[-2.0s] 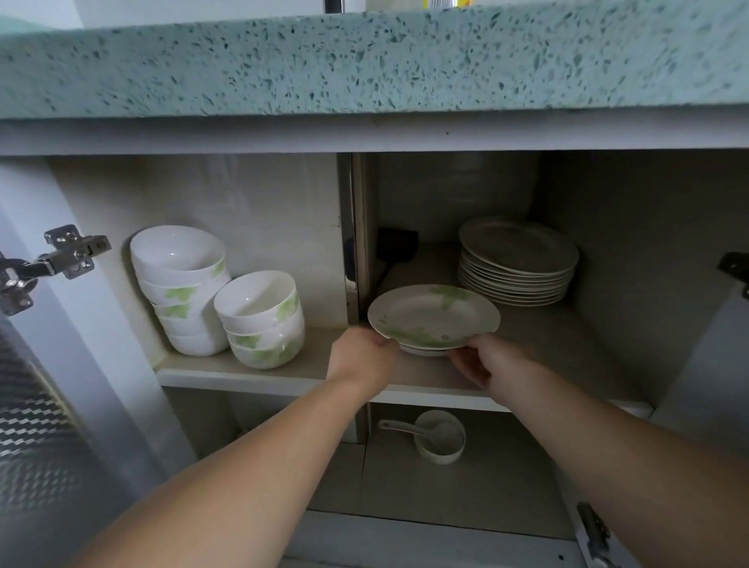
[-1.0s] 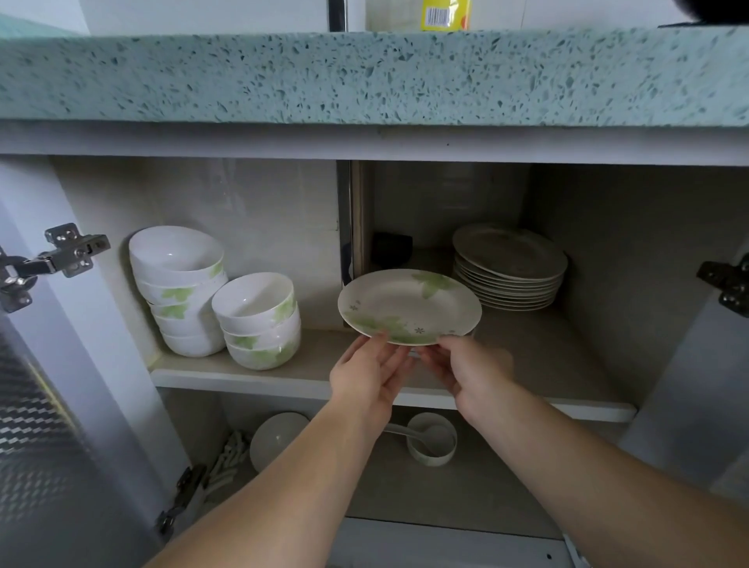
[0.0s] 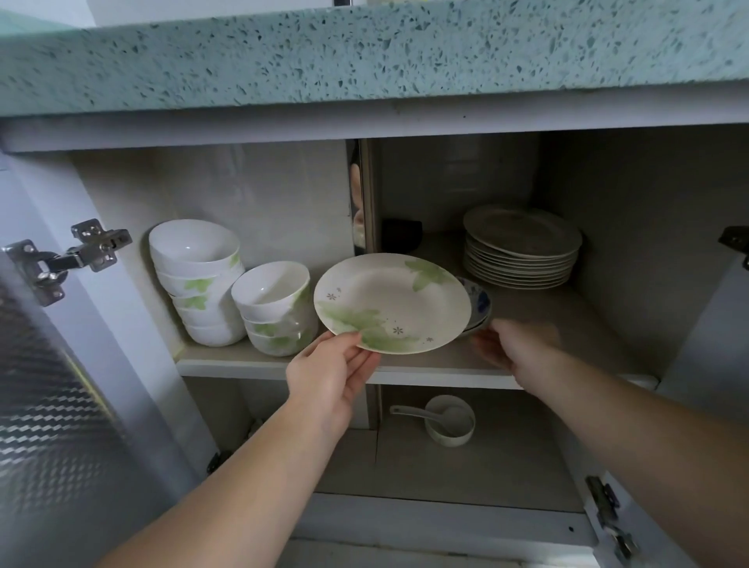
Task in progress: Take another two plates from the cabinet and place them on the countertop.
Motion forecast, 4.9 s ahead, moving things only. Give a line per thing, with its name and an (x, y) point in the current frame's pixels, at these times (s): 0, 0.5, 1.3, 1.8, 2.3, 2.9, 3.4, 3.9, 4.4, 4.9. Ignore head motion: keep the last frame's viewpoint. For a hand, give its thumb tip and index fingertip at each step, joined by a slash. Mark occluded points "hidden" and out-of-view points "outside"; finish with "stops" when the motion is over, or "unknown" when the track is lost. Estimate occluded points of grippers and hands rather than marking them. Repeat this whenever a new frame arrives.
round white plate with green leaf pattern: (392, 303) (373, 316) (366, 317) (368, 313) (376, 309) (383, 282) (344, 256) (202, 145) hidden hidden
blue and white floral plate: (475, 305) (475, 305) (451, 307) (455, 309) (463, 307) (507, 259) (613, 133) hidden hidden hidden
left hand: (362, 334)/(357, 322) (344, 350)/(338, 339) (336, 350)/(328, 338) (337, 344)/(330, 332) (347, 339)/(340, 328) (350, 313)/(341, 310) (290, 293)/(285, 285) outside/(19, 208) unknown
right hand: (485, 325)/(481, 328) (466, 319)/(466, 327) (466, 327)/(466, 330) (481, 312)/(483, 318) (483, 309)/(481, 309) (518, 301)/(521, 302) (611, 323)/(617, 343) outside unknown

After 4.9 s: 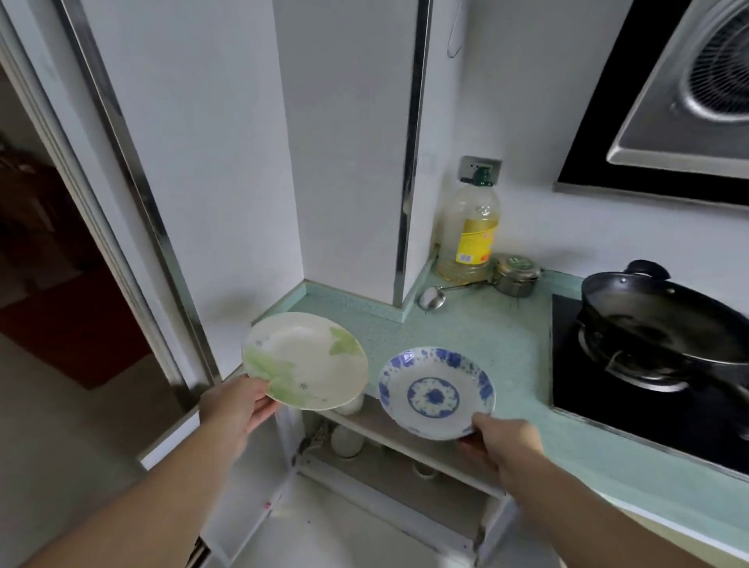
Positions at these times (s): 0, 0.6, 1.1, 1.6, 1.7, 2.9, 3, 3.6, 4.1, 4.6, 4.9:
round white plate with green leaf pattern: (305, 361) (566, 325) outside outside outside hidden hidden hidden hidden hidden hidden
blue and white floral plate: (435, 394) (695, 383) outside hidden hidden hidden hidden hidden hidden hidden hidden
left hand: (274, 388)/(269, 375) (516, 348)/(510, 336) (726, 358)/(727, 349) outside outside unknown
right hand: (469, 416)/(472, 429) outside outside unknown

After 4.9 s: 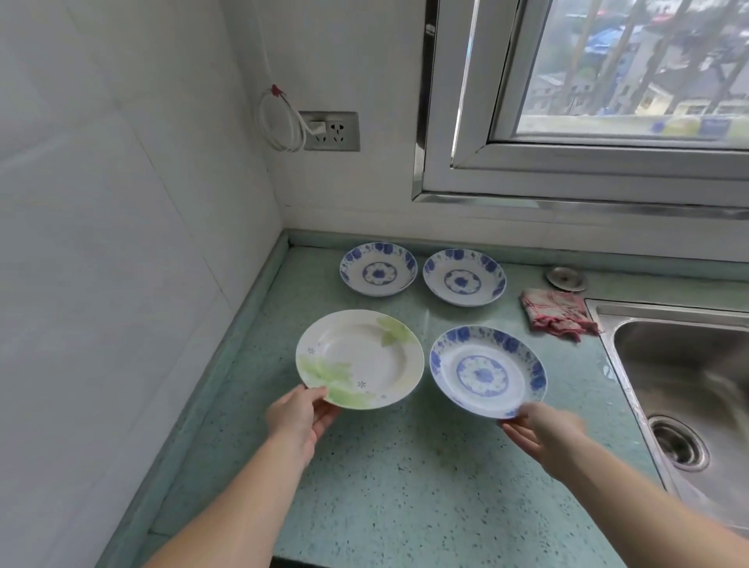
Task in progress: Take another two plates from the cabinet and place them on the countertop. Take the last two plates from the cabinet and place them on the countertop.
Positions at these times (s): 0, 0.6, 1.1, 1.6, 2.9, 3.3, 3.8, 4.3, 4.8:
round white plate with green leaf pattern: (359, 358) (366, 354) (364, 355) (366, 356) (367, 340) (367, 348) stops
blue and white floral plate: (487, 372) (484, 370) (482, 370) (482, 368) (472, 348) (473, 352) (473, 352) (473, 352) hidden
left hand: (326, 395)/(323, 381) (339, 388)/(338, 376) (338, 388)/(332, 377) (332, 392)/(334, 397) (325, 371)/(322, 369) (346, 322)/(343, 305) (360, 307)/(349, 272) (258, 567)/(207, 510) unknown
right hand: (511, 421)/(513, 417) (507, 416)/(509, 413) (506, 414)/(504, 416) (515, 412)/(509, 426) (504, 389)/(495, 397) (490, 343)/(480, 351) (421, 301)/(422, 273) (360, 473)/(341, 417) unknown

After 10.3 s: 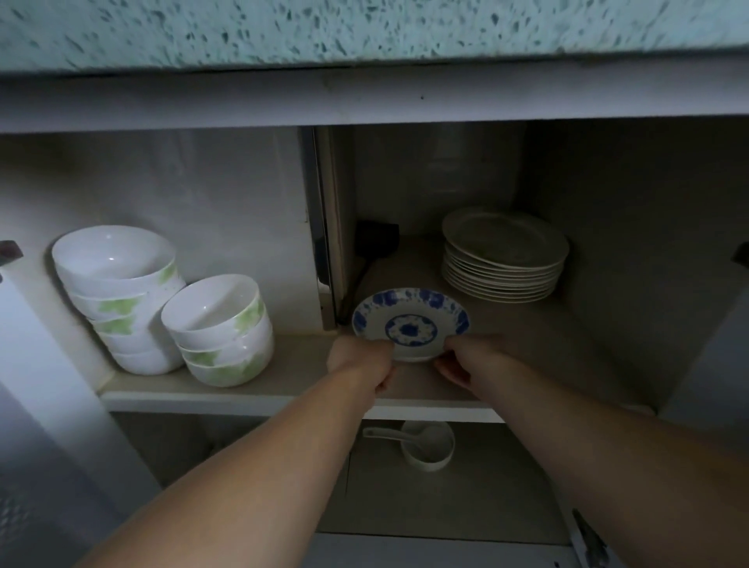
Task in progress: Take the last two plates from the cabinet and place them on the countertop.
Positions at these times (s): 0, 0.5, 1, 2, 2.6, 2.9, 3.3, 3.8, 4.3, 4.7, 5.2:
blue and white floral plate: (411, 326) (427, 305) (415, 298) (418, 287) (411, 286) (408, 284) (411, 280) (409, 278) (405, 275) (393, 287) (344, 312)
large oval white plate with green pattern: (506, 238) (506, 238) (506, 238) (509, 240) (510, 240) (513, 236) (513, 238) (512, 238) (509, 235) (542, 249) (640, 232)
left hand: (385, 347)/(386, 346) (412, 331)/(407, 338) (401, 322)/(394, 327) (400, 308)/(399, 310) (392, 302)/(390, 307) (390, 302)/(387, 307) (393, 297)/(390, 303) (387, 298)/(383, 301) (380, 297)/(373, 302) (359, 318)/(351, 329) (290, 394)/(285, 400)
right hand: (438, 348)/(443, 343) (452, 335)/(463, 337) (510, 279)/(506, 284) (513, 261)/(509, 268) (517, 257)/(518, 257) (527, 243)/(530, 242) (523, 251)/(515, 255) (525, 251)/(517, 251) (527, 253)/(523, 246) (550, 260)/(547, 241) (726, 337)/(704, 321)

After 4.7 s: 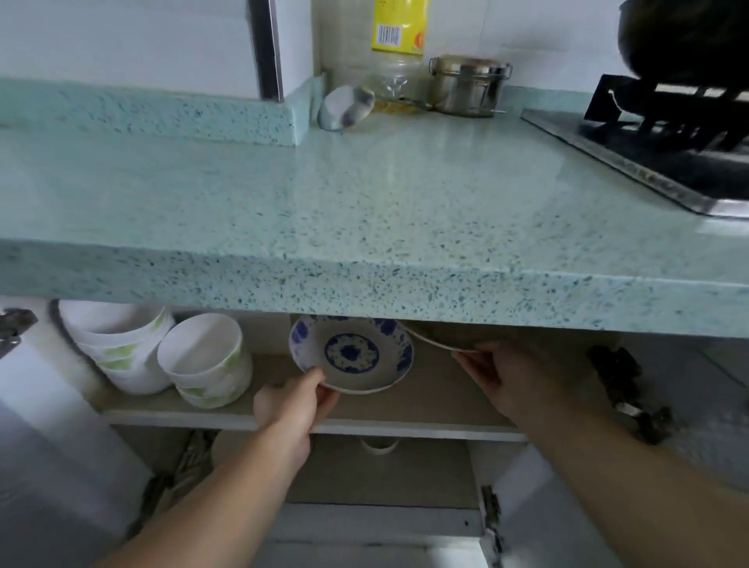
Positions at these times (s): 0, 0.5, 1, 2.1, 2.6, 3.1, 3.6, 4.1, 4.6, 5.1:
blue and white floral plate: (351, 350) (312, 419) outside hidden hidden hidden hidden hidden hidden hidden
large oval white plate with green pattern: (462, 334) (500, 380) (651, 464) hidden hidden hidden hidden hidden hidden hidden
left hand: (323, 371)/(317, 374) (272, 466)/(267, 463) outside unknown
right hand: (468, 340)/(469, 321) (531, 451)/(524, 438) outside unknown

